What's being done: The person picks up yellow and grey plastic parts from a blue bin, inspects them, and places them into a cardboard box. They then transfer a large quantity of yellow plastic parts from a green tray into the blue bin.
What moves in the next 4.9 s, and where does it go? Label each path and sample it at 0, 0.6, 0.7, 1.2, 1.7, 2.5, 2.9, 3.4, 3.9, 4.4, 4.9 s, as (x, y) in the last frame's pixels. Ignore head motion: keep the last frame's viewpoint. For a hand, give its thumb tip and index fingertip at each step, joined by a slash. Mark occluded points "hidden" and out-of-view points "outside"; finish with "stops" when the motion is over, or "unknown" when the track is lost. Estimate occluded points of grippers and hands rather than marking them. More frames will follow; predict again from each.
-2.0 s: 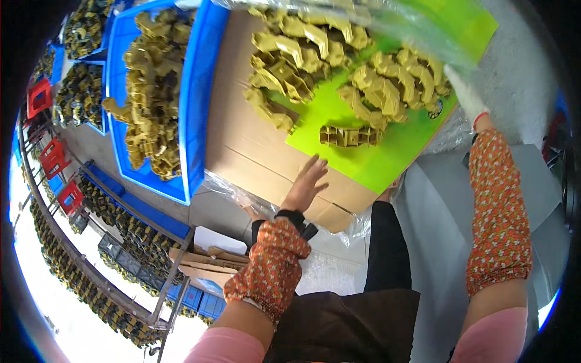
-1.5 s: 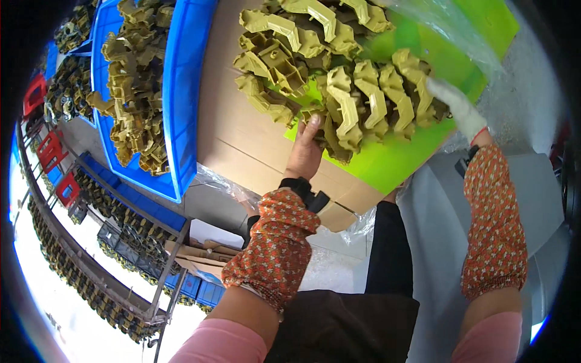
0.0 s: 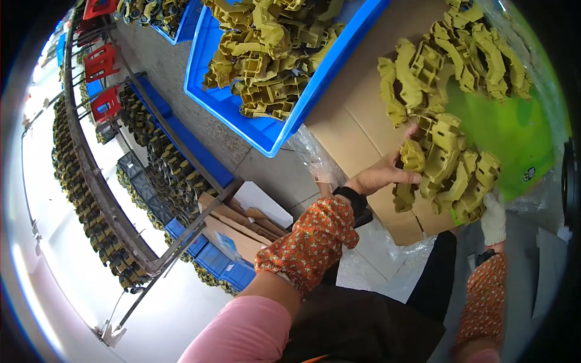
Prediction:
bunch of yellow plastic parts: (445, 168) (429, 176) (421, 182) (222, 89) (245, 78) hidden hidden hidden hidden hidden hidden
small bunch of yellow plastic parts: hidden hidden hidden hidden hidden (484, 157) (471, 144) (425, 154) (225, 7) outside hidden
left hand: (421, 179)/(411, 126) (398, 190)/(400, 156) (383, 208)/(389, 163) (209, 115)/(214, 95) (230, 92)/(217, 102) (313, 150)/(291, 128) (379, 129)/(352, 115) (418, 168)/(403, 142) (223, 41)/(206, 21) (276, 13)/outside (286, 34)/outside
right hand: (490, 193)/(488, 177) (456, 194)/(450, 160) (452, 218)/(450, 171) (217, 69)/(236, 54) (239, 94)/(219, 59) (474, 169)/(500, 159) (458, 164)/(470, 143) (420, 183)/(436, 152) (241, 43)/outside (321, 11)/outside outside

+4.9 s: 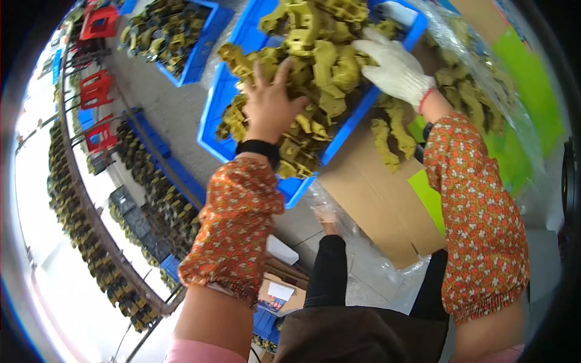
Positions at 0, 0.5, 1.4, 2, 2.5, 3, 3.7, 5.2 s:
bunch of yellow plastic parts: (470, 100) (470, 100) (470, 100) (470, 100) (463, 110) (443, 146) (451, 145) (266, 51)
clear plastic sheet: (508, 104) (508, 104) (521, 111) (528, 122) (463, 47) stops
left hand: (303, 99)/(288, 61) (286, 108)/(274, 77) (402, 227)/(404, 213) (414, 186)/(405, 167) (447, 129)/(426, 121) (417, 152)/(415, 143) (438, 162)/(421, 142) (269, 69)/(230, 60)
right hand: (368, 64)/(362, 39) (460, 96)/(457, 78) (492, 97)/(484, 81) (510, 77)/(508, 59) (496, 97)/(494, 86) (477, 160)/(482, 137) (463, 174)/(462, 155) (305, 40)/(289, 5)

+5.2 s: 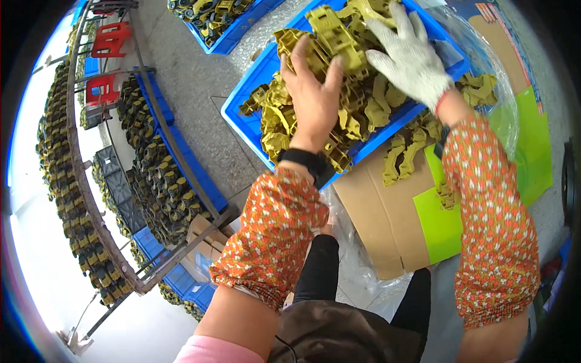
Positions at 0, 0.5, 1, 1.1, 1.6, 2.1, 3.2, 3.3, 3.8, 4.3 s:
bunch of yellow plastic parts: (343, 45) (365, 50) hidden hidden hidden hidden hidden hidden hidden hidden
yellow plastic part: hidden hidden hidden hidden hidden hidden hidden hidden (456, 109) (494, 108)
left hand: (341, 63)/(304, 40) (379, 65)/(358, 33) (346, 100)/(332, 69) (343, 138)/(338, 110) (390, 249)/(393, 235) (396, 244)/(396, 230) (395, 244)/(396, 232) (393, 245)/(394, 233) (398, 244)/(398, 230) (401, 242)/(401, 228)
right hand: (379, 50)/(377, 16) (417, 79)/(409, 60) (432, 136)/(429, 122) (458, 143)/(459, 131) (469, 79)/(472, 76) (483, 109)/(485, 103) (480, 98)/(476, 70) (475, 102)/(471, 72) (464, 124)/(473, 106) (488, 121)/(507, 110)

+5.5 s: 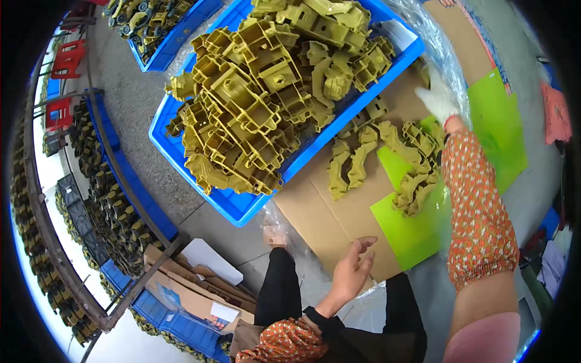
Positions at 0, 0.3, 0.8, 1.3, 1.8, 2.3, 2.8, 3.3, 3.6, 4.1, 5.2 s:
yellow plastic part: (421, 71) (430, 77) (429, 111) (295, 9) hidden hidden hidden hidden hidden hidden hidden
small bunch of yellow plastic parts: (410, 143) (410, 143) (410, 143) (410, 143) (410, 143) (410, 143) (392, 153) (380, 174) (387, 198) (178, 165) (210, 163)
clear plastic sheet: (449, 68) (449, 68) (449, 68) (376, 68) (409, 111) (506, 157) (468, 136) stops
left hand: (371, 254)/(371, 239) (367, 257)/(367, 242) (371, 251)/(370, 235) (366, 255)/(365, 239) (370, 262)/(369, 246) (371, 268)/(373, 255) (369, 269)/(370, 255) (374, 261)/(374, 246) (362, 254)/(361, 238) (208, 238)/(188, 218) (198, 190)/(174, 172)
right hand: (421, 91)/(431, 65) (435, 88)/(440, 74) (431, 122)/(436, 81) (307, 29)/outside (387, 181)/(381, 165) (510, 138)/(509, 116) (406, 167)/(414, 119) (396, 189)/(394, 135) (401, 207)/(415, 136) (196, 174)/(181, 105) (314, 168)/(353, 144)

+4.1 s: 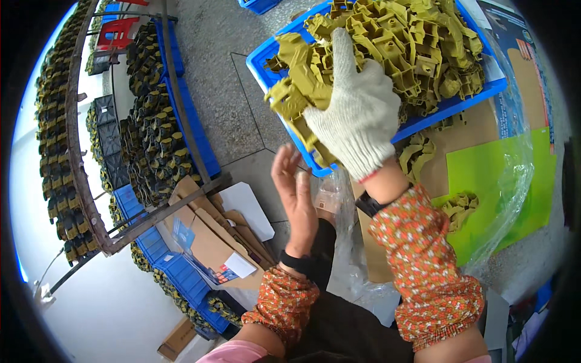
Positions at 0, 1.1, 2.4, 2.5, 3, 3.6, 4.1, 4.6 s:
small bunch of yellow plastic parts: (304, 91) (323, 104) hidden hidden hidden hidden hidden hidden
bunch of yellow plastic parts: (458, 211) (458, 211) (456, 210) (454, 213) (432, 256) (344, 93) (334, 25) (352, 29)
left hand: (304, 172)/(282, 148) (304, 124)/(288, 97) (439, 198)/(430, 181) (442, 208)/(436, 188) (421, 258)/(419, 231) (306, 137)/(308, 105) (329, 55)/(312, 46) (309, 63)/(279, 53)
right hand: (321, 106)/(343, 39) (395, 149)/(431, 141) (465, 227)/(467, 215) (462, 228)/(461, 215) (437, 268)/(436, 249) (388, 132)/(401, 80) (412, 77)/(414, 55) (393, 96)/(395, 59)

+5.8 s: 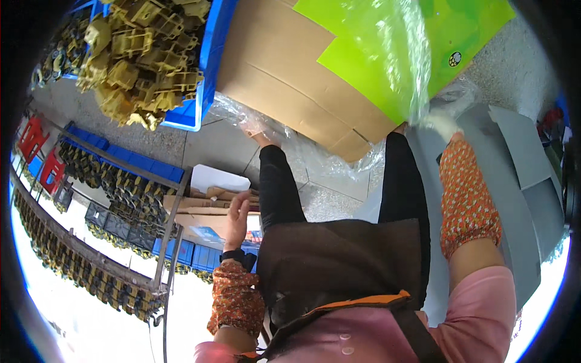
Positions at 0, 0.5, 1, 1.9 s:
clear plastic sheet: (404, 45) (365, 48) (363, 59) (457, 211)
left hand: (247, 202)/(248, 192) (175, 236)/(174, 227) (157, 258)/(157, 251) (286, 250)/(290, 232)
right hand: (421, 117)/(426, 118) (426, 182)/(439, 170) (411, 201)/(415, 192) (409, 221)/(413, 213)

